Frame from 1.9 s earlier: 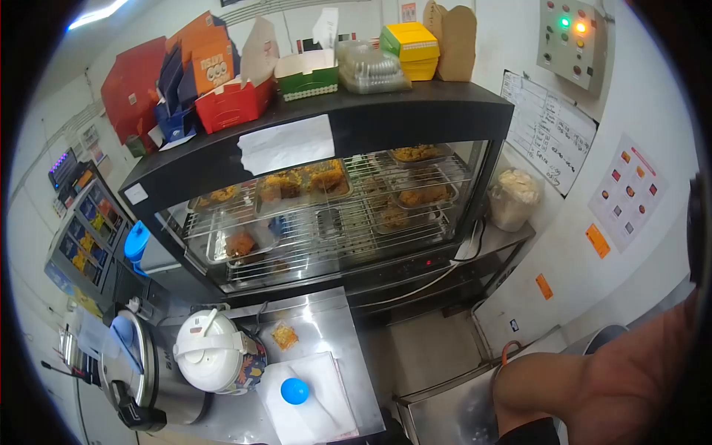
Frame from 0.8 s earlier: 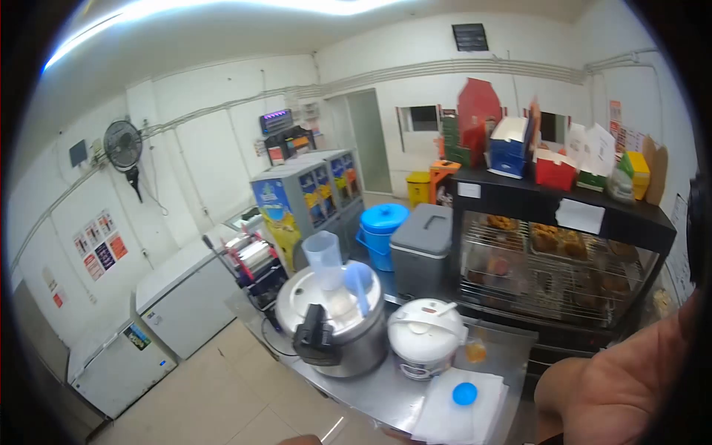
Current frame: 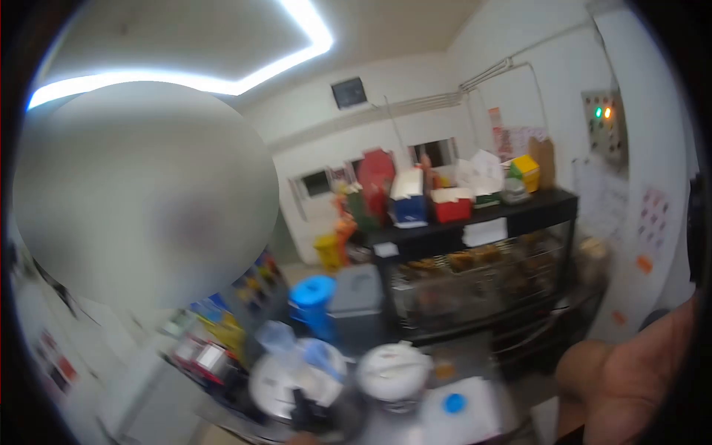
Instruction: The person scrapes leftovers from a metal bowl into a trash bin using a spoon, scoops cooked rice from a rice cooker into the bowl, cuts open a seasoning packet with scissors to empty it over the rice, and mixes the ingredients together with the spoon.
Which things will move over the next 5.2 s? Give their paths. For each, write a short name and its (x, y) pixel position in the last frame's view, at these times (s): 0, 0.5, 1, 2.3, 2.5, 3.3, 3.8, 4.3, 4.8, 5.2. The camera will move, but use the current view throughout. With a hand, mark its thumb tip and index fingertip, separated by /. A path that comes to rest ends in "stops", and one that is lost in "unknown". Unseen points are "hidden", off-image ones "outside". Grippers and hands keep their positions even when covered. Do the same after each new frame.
orange seasoning packet: hidden hidden hidden (356, 302) (351, 304) outside outside outside outside (361, 438)
left hand: (352, 435)/(355, 418) (459, 443)/(470, 435) (500, 400)/(508, 391) outside outside outside outside outside outside (359, 441)/(360, 437)
right hand: (577, 332)/(584, 294) (626, 347)/(647, 298) (575, 325)/(590, 280) (359, 312)/(350, 302) (354, 307)/(350, 301) outside outside outside outside (360, 332)/(360, 329)

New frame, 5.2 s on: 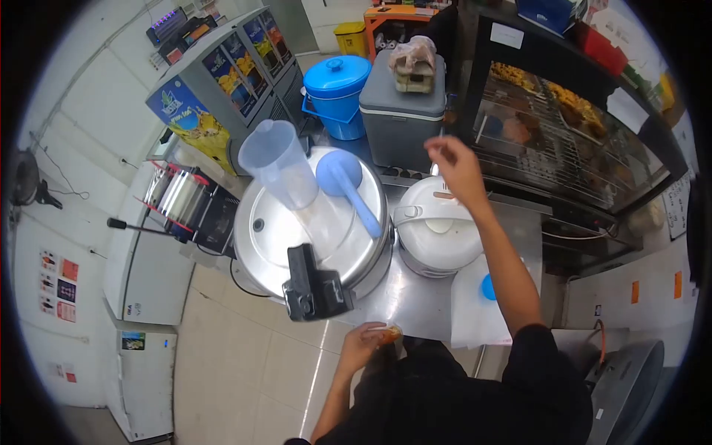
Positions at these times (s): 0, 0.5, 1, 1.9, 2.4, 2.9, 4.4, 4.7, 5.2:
orange seasoning packet: (386, 334) (391, 337) (395, 326) (403, 300) (524, 264) (526, 234) stops
small olive-green lidded container: (413, 76) (417, 81) (451, 136) (522, 234) stops
metal bowl: hidden hidden hidden hidden hidden hidden (317, 414) (341, 407) (379, 381)
cream rice spoon: hidden hidden hidden hidden hidden hidden (307, 408) (327, 403) (368, 372)
small blue cup: hidden hidden hidden hidden hidden hidden (313, 421) (333, 412) (379, 396)
left hand: (382, 336)/(383, 326) (386, 340)/(383, 331) (389, 326)/(390, 320) (400, 304)/(397, 303) (515, 273)/(510, 260) (387, 372)/(389, 367) (305, 425)/(299, 413) (317, 421)/(317, 409) (351, 393)/(350, 379)
right hand: (431, 159)/(430, 151) (394, 97)/(425, 78) (450, 154)/(476, 122) (515, 254)/(534, 239) (531, 262)/(529, 256) (493, 336)/(496, 330) (337, 430)/(339, 420) (336, 416)/(329, 408) (395, 396)/(392, 381)

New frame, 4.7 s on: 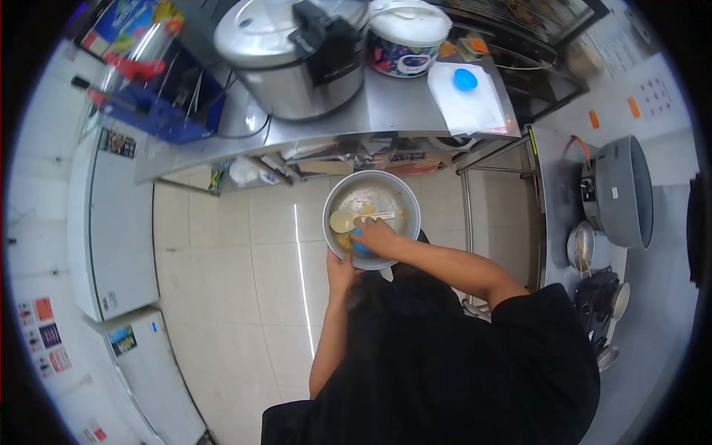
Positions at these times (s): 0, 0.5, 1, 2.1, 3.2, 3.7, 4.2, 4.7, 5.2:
metal bowl: (372, 219) (402, 168) (395, 147) (291, 214) (118, 221) (91, 205) (94, 147) (118, 89) (142, 39)
cream rice spoon: (354, 220) (386, 162) (378, 148) (280, 215) (122, 227) (92, 204) (92, 148) (122, 91) (151, 33)
small blue cup: (363, 240) (409, 185) (404, 155) (369, 104) hidden hidden hidden hidden hidden
left hand: (350, 253)/(343, 238) (378, 188)/(370, 178) (382, 173)/(368, 166) (279, 245)/(273, 236) (119, 243)/(115, 244) (90, 225)/(88, 222) (89, 162)/(89, 159) (111, 101)/(112, 96) (134, 48)/(136, 44)
right hand: (368, 243)/(356, 236) (428, 171)/(417, 154) (408, 162)/(400, 148) (369, 116)/(362, 112) (125, 213)/(125, 213) (96, 199)/(94, 200) (95, 146)/(94, 144) (123, 87)/(125, 84) (149, 38)/(151, 37)

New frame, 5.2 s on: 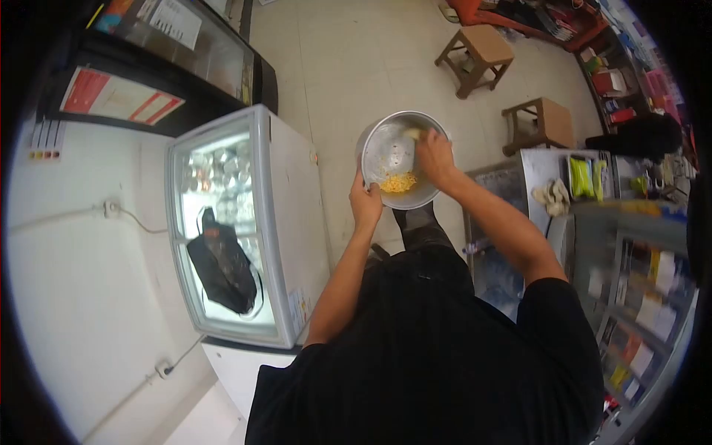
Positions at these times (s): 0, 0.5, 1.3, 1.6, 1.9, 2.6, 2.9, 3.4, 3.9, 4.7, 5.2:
metal bowl: (404, 160) (397, 10) outside outside outside outside outside outside outside outside outside
cream rice spoon: (416, 135) (389, 8) outside outside outside outside outside outside outside outside outside
left hand: (372, 185)/(359, 160) (370, 25)/(363, 14) outside outside outside outside outside outside outside outside outside
right hand: (423, 160)/(425, 155) (408, 19)/(400, 14) outside outside outside outside outside outside outside outside outside

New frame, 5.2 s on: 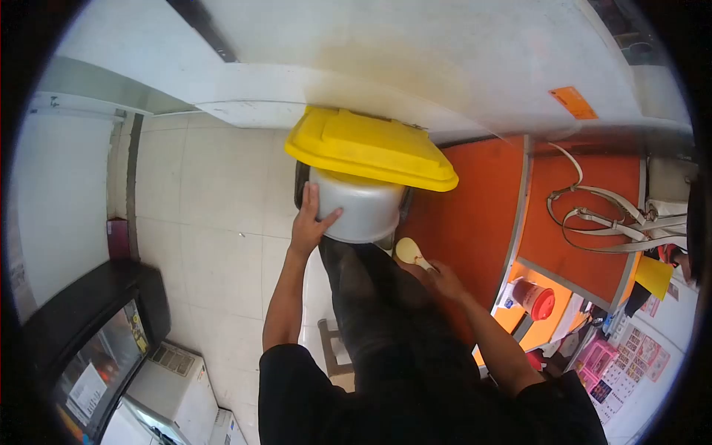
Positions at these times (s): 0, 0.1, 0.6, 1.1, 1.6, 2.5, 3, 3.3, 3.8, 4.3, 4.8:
metal bowl: (356, 205) (352, 209) (285, 255) (275, 215) (288, 219) (212, 350) (219, 389) (250, 422) (262, 441) outside outside
cream rice spoon: (413, 254) (416, 258) (326, 270) (381, 200) (371, 205) (412, 314) (165, 349) (165, 377) outside outside outside
left hand: (328, 212)/(336, 201) (325, 220)/(329, 206) (301, 292)/(266, 294) (296, 261)/(260, 261) (305, 264)/(270, 262) (236, 367)/(230, 363) (236, 400)/(240, 394) (265, 429)/(272, 426) (252, 441)/(255, 435) outside outside
right hand: (429, 269)/(423, 265) (431, 272)/(425, 268) (354, 279)/(348, 269) (369, 221)/(370, 216) (367, 222)/(365, 217) (422, 308)/(416, 309) (182, 330)/(189, 329) (164, 363)/(167, 359) (190, 441)/(191, 438) outside outside

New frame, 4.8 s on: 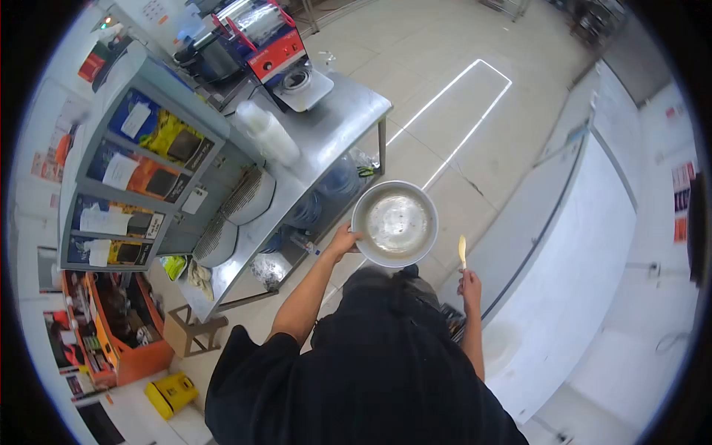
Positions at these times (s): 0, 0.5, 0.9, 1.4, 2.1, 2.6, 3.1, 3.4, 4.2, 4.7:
metal bowl: (395, 224) (447, 78) (417, 22) (339, 3) outside (230, 7) (216, 15) (232, 12) (254, 17) (258, 19)
cream rice spoon: (463, 253) (498, 158) (451, 52) outside outside outside (221, 15) (215, 10) hidden hidden
translucent measuring jug: hidden (188, 20) (188, 20) (188, 20) (188, 20) (188, 20) (188, 20) (188, 20) (188, 19) (129, 81)
left hand: (360, 236)/(359, 223) (423, 83)/(423, 90) (404, 28)/(404, 33) (345, 8)/(345, 13) outside/(274, 3) (237, 6)/(238, 9) (225, 11)/(225, 15) (241, 2)/(243, 6) (267, 7)/(268, 12) (270, 9)/(271, 14)
right hand: (465, 271)/(458, 274) (501, 168)/(498, 175) (485, 100)/(484, 105) outside outside/(345, 0) outside (229, 13)/(228, 14) (208, 19)/(205, 20) (190, 8)/(184, 11) (127, 69)/(124, 71)

